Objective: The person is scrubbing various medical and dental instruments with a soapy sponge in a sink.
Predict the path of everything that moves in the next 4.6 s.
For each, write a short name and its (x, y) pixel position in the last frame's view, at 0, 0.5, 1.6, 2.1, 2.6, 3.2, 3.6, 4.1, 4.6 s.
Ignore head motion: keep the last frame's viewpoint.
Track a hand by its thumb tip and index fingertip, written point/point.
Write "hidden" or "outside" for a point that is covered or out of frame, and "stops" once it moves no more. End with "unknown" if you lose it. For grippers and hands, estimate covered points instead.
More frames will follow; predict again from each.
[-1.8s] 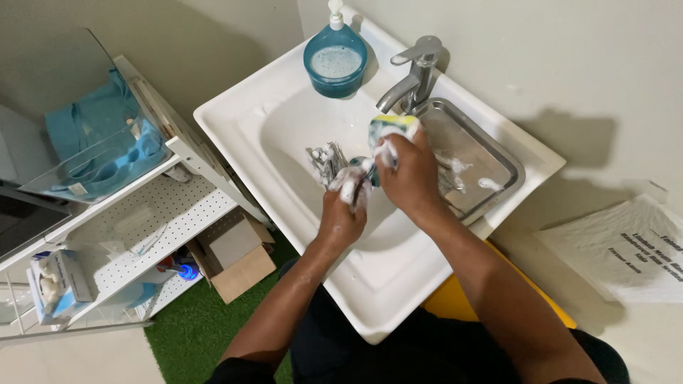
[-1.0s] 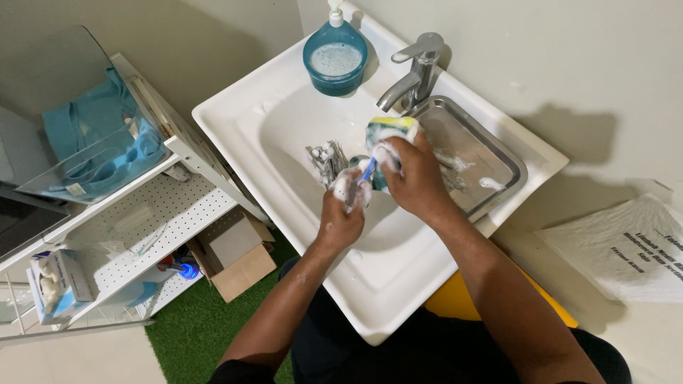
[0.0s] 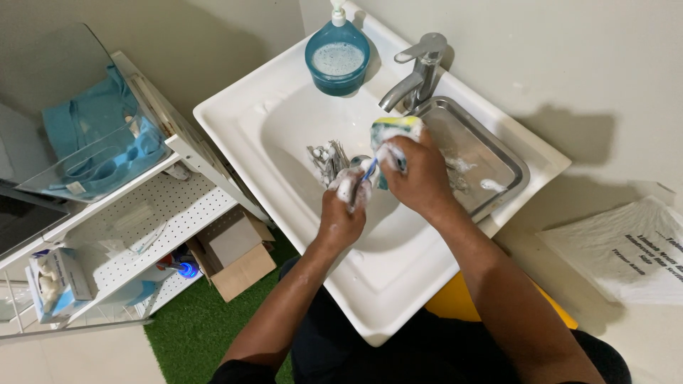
yellow and green sponge: (393, 135) (390, 148) (393, 137) (392, 139) (397, 133) (393, 140) (407, 139) (396, 136) (399, 145)
right hand: (384, 156)/(385, 143) (395, 159)/(385, 149) (381, 160)/(387, 147) (389, 161)/(386, 146) (385, 160)/(391, 147) (388, 170)/(386, 148) (408, 156)/(400, 141) (394, 168)/(395, 148) (393, 162)/(392, 148)

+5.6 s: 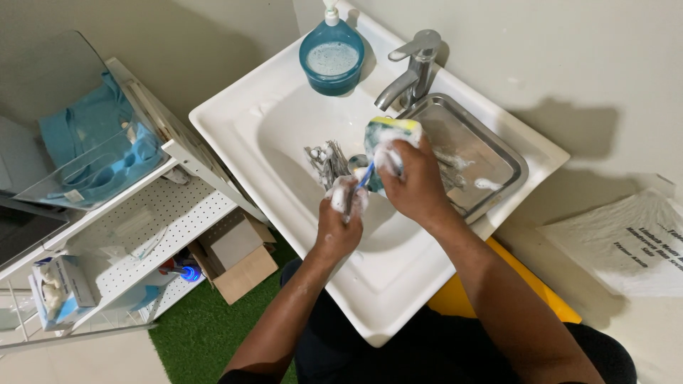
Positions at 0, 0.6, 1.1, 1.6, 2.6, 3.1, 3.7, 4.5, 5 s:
yellow and green sponge: (388, 139) (393, 144) (396, 140) (388, 146) (395, 158) (397, 190) (386, 173) (388, 165) (390, 168)
thin blue dental instrument: (366, 175) (362, 171) (367, 170) (366, 175) (369, 183) (378, 193) (367, 184) stops
right hand: (381, 163)/(386, 145) (389, 171)/(392, 149) (393, 159)/(389, 145) (385, 169)/(387, 154) (389, 182)/(391, 165) (392, 205)/(385, 195) (381, 181)/(386, 178) (381, 181)/(384, 165) (388, 176)/(390, 160)

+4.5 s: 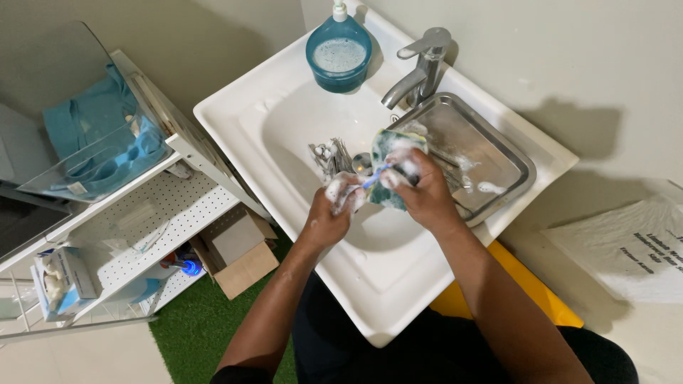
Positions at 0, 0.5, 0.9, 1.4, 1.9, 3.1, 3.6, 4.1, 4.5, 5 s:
yellow and green sponge: (395, 163) (397, 166) (398, 141) (416, 128) (396, 156) (408, 182) (413, 182) (412, 186) (421, 161) (404, 155)
thin blue dental instrument: (372, 179) (373, 179) (367, 170) (370, 168) (372, 175) (383, 191) (390, 195) (390, 196) (385, 181) (371, 180)
left hand: (358, 192)/(361, 187) (359, 195)/(363, 191) (354, 191)/(357, 180) (359, 194)/(362, 187) (361, 193)/(362, 186) (367, 201)/(371, 190) (370, 205)/(375, 195) (371, 203)/(374, 195) (361, 195)/(366, 187) (363, 189)/(363, 177)
right hand: (387, 179)/(390, 163) (394, 175)/(396, 158) (398, 155)/(403, 134) (413, 141)/(414, 118) (392, 168)/(390, 152) (402, 195)/(396, 177) (410, 202)/(403, 182) (415, 206)/(402, 181) (427, 172)/(417, 154) (398, 177)/(397, 159)

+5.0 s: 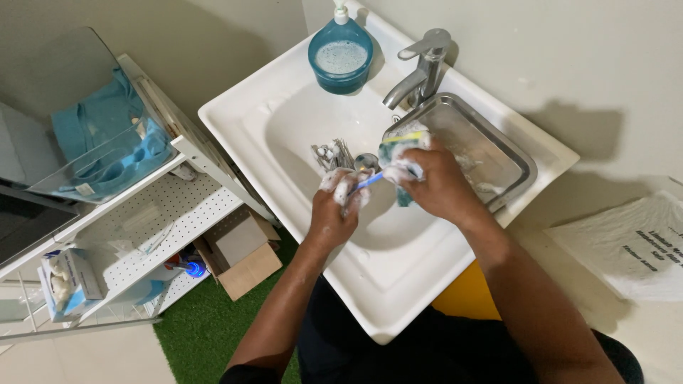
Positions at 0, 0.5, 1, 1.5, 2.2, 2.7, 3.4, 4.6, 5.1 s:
yellow and green sponge: (403, 156) (399, 143) (401, 134) (409, 146) (417, 144) (428, 82) (385, 184) (384, 165) (383, 168)
thin blue dental instrument: (370, 180) (376, 172) (378, 168) (369, 165) (368, 143) (372, 137) (366, 130) stops
left hand: (363, 190)/(363, 177) (362, 189)/(364, 179) (361, 189)/(365, 174) (351, 186)/(356, 175) (355, 170)/(362, 151) (364, 151)/(370, 146) (355, 143)/(362, 139) (358, 142)/(359, 136) (351, 136)/(357, 131)
right hand: (398, 177)/(396, 159) (398, 178)/(396, 154) (397, 159)/(401, 147) (402, 167)/(406, 143) (410, 132)/(418, 84) (438, 64)/(427, 62) (381, 155)/(378, 148) (384, 136)/(381, 132) (382, 141)/(380, 137)

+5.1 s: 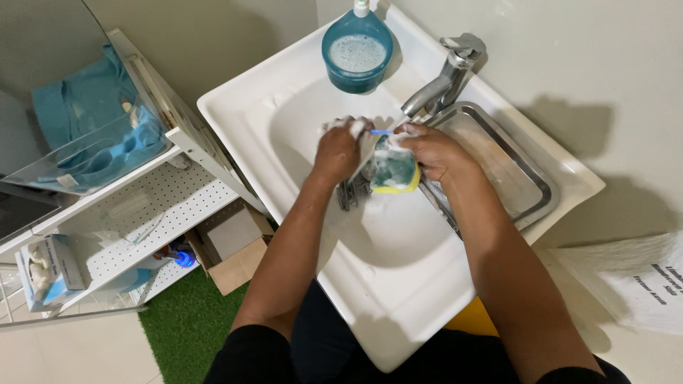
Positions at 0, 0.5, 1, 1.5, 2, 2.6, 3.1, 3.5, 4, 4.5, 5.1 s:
yellow and green sponge: (394, 169) (390, 170) (391, 160) (388, 164) (398, 161) (428, 134) (420, 157) (419, 154) (406, 166) (404, 169) (401, 171)
thin blue dental instrument: (380, 132) (383, 131) (377, 126) (384, 138) (389, 127) (390, 128) (383, 122) (390, 121) (393, 124) (400, 126) (395, 121)
left hand: (365, 134)/(371, 129) (366, 135)/(370, 132) (359, 138)/(367, 127) (373, 146)/(383, 134) (380, 135)/(387, 127) (383, 134)/(389, 127) (384, 133)/(386, 122) (385, 135)/(392, 121) (383, 138)/(393, 119) (388, 139)/(396, 131) (387, 132)/(394, 119)
right hand: (395, 141)/(393, 135) (393, 141)/(387, 132) (398, 133)/(398, 128) (397, 135)/(391, 129) (410, 131)/(406, 126) (424, 105)/(460, 34) (425, 127)/(428, 111) (423, 125)/(425, 115) (402, 127)/(405, 121) (398, 131)/(408, 121) (403, 128)/(403, 122)

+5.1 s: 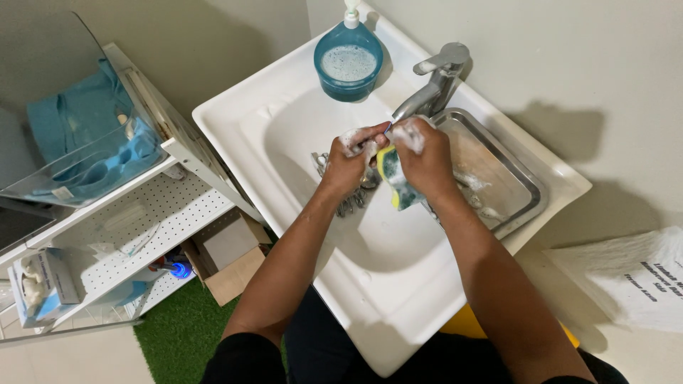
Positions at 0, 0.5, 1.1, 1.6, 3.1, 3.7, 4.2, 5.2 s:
yellow and green sponge: (396, 177) (396, 167) (405, 152) (398, 175) (401, 182) (401, 183) (398, 183) (400, 167)
thin blue dental instrument: (388, 129) (388, 131) (383, 132) (385, 132) (391, 133) (388, 133) (388, 139) (449, 125)
left hand: (381, 140)/(388, 127) (377, 145)/(385, 133) (375, 145)/(384, 131) (375, 145)/(383, 134) (375, 147)/(385, 133) (377, 146)/(383, 133) (382, 149)/(385, 141) (383, 165)/(397, 149)
right hand: (396, 136)/(397, 130) (395, 137)/(391, 124) (411, 126)/(416, 117) (395, 142)/(392, 123) (408, 138)/(404, 131) (397, 144)/(401, 128) (398, 145)/(393, 132) (422, 124)/(461, 109)

